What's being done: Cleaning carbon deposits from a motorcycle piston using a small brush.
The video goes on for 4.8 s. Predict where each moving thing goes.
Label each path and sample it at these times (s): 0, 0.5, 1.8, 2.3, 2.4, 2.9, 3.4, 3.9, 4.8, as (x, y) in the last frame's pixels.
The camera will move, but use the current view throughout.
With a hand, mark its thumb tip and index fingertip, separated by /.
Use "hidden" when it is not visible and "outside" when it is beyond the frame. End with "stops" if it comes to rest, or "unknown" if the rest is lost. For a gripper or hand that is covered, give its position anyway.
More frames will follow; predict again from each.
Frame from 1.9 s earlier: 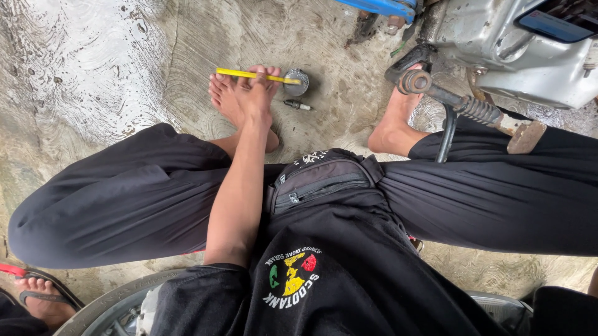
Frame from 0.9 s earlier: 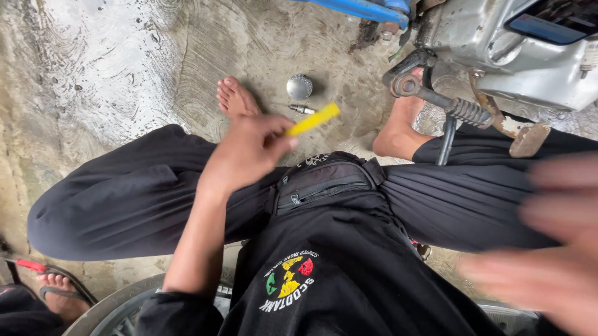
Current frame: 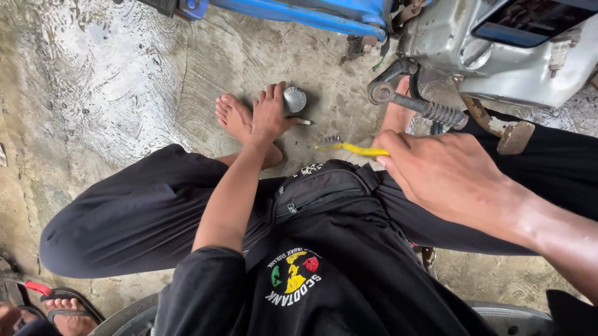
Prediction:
small yellow-handled brush: (372, 151) (383, 165) (486, 243) (510, 238) (539, 209) (531, 207) (521, 207) (514, 206) (496, 202)
silver motorcycle piston: (293, 100) (297, 91) (382, 228) (406, 233) (415, 232) (408, 213) (410, 207) (407, 205) (403, 198)
left hand: (294, 121)/(282, 83) (305, 104)/(293, 76) (398, 253)/(416, 174) (420, 252)/(443, 188) (430, 249)/(450, 179) (428, 231)/(444, 177) (427, 225)/(441, 176) (419, 225)/(437, 175) (421, 220)/(430, 170)
right hand: (388, 156)/(394, 142) (396, 175)/(409, 168) (487, 243)/(497, 236) (482, 238)/(510, 237) (506, 214)/(538, 210) (483, 211)/(531, 212) (473, 205)/(520, 209) (470, 206)/(521, 210) (453, 194)/(507, 208)

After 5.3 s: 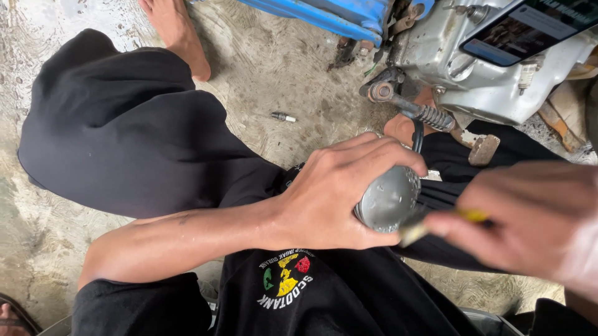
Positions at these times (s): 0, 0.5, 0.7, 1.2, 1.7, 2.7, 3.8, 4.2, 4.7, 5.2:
small yellow-handled brush: (475, 216) (482, 200) (475, 206) (472, 198) (475, 193) (470, 210) (483, 201) (475, 207) (476, 204) (456, 223)
left hand: (407, 226)/(415, 173) (395, 213)/(412, 171) (409, 208)/(410, 173) (402, 211)/(408, 169) (397, 216)/(411, 170) (403, 225)/(414, 171) (401, 225)/(417, 170) (406, 222)/(417, 169) (398, 226)/(416, 175) (408, 236)/(415, 180)
right hand: (430, 211)/(483, 224) (440, 188)/(474, 208) (434, 194)/(483, 215) (430, 185)/(486, 210) (432, 182)/(489, 209) (433, 200)/(478, 219) (443, 199)/(487, 212) (434, 203)/(475, 217) (434, 197)/(487, 216) (417, 220)/(475, 230)

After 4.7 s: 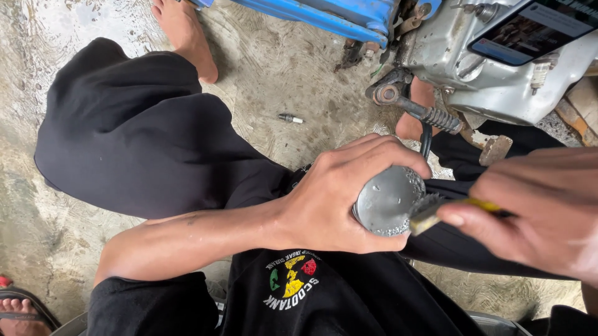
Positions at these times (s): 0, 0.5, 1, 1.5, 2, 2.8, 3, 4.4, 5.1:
small yellow-handled brush: (484, 205) (463, 225) (460, 226) (463, 223) (469, 215) (472, 206) (477, 199) stops
left hand: (402, 228)/(420, 177) (413, 238)/(419, 182) (405, 237)/(418, 181) (407, 236)/(420, 182) (414, 231)/(420, 181) (408, 227)/(419, 180) (404, 227)/(419, 181) stops
right hand: (440, 199)/(496, 218) (423, 222)/(483, 232) (424, 221)/(472, 226) (424, 218)/(486, 230) (431, 211)/(489, 225) (431, 202)/(495, 221) (437, 189)/(498, 213) (438, 204)/(489, 214) (437, 202)/(488, 211)

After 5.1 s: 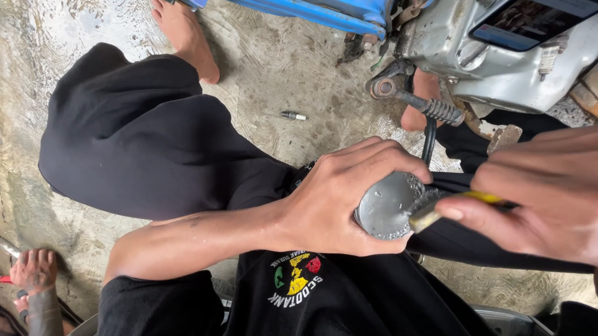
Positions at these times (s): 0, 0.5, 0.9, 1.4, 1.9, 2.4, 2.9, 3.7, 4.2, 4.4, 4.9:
small yellow-handled brush: (487, 198) (489, 198) (470, 224) (483, 215) (479, 224) (469, 235) (465, 235) (483, 208) (485, 208) (473, 222) (474, 217)
left hand: (405, 231)/(419, 181) (408, 232)/(420, 181) (411, 234)/(422, 183) (404, 232)/(419, 181) (406, 236)/(419, 185) (407, 243)/(422, 188) (408, 242)/(423, 189) (405, 235)/(423, 185) (405, 233)/(421, 181) (416, 238)/(425, 185) (412, 233)/(423, 182)
right hand: (441, 200)/(495, 209) (439, 211)/(494, 219) (434, 228)/(482, 229) (446, 220)/(495, 226) (444, 235)/(493, 235) (439, 243)/(474, 237) (432, 239)/(472, 239) (441, 213)/(498, 220) (445, 213)/(494, 220) (441, 229)/(482, 226) (439, 227)/(487, 226)

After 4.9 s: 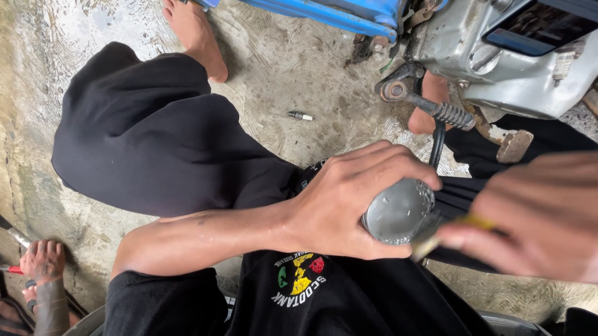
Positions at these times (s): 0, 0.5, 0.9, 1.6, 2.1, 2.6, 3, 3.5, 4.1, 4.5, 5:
small yellow-handled brush: (480, 222) (484, 214) (477, 224) (467, 235) (481, 220) (492, 210) (467, 235) (463, 237) (485, 211) (480, 222) (486, 216)
right hand: (445, 231)/(494, 231) (441, 215)/(499, 225) (439, 226)/(496, 231) (427, 234)/(476, 234) (441, 219)/(496, 229) (452, 212)/(511, 221) (426, 230)/(479, 234) (422, 232)/(478, 239) (443, 211)/(508, 223) (441, 221)/(493, 228) (445, 217)/(502, 226)

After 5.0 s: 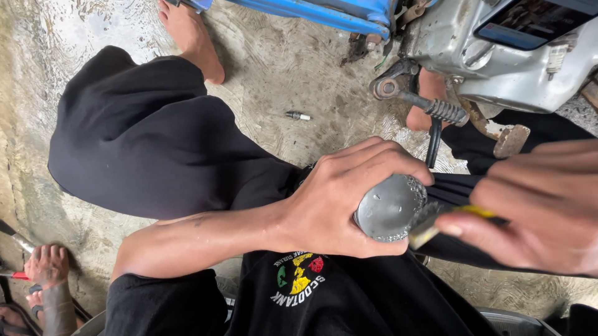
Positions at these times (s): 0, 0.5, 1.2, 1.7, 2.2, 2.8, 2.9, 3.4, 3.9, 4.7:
small yellow-handled brush: (479, 212) (464, 229) (458, 233) (464, 225) (471, 224) (461, 231) (473, 218) (481, 201) (481, 193) (509, 200)
silver motorcycle piston: (391, 208) (391, 211) (391, 210) (390, 212) (393, 212) (391, 213) (393, 210) (392, 213) (390, 213) (373, 203)
left hand: (407, 233)/(419, 181) (409, 241)/(421, 186) (400, 244)/(420, 188) (411, 243)/(421, 189) (407, 244)/(423, 190) (408, 245)/(423, 190) (412, 239)/(423, 188) (405, 237)/(421, 191) (399, 235)/(418, 190) (396, 226)/(409, 168)
right hand: (438, 213)/(496, 222) (431, 231)/(460, 222) (417, 234)/(475, 238) (424, 225)/(481, 226) (433, 225)/(490, 233) (423, 228)/(477, 235) (437, 217)/(492, 225) (442, 197)/(497, 214) (442, 187)/(497, 203) (473, 224)/(490, 198)

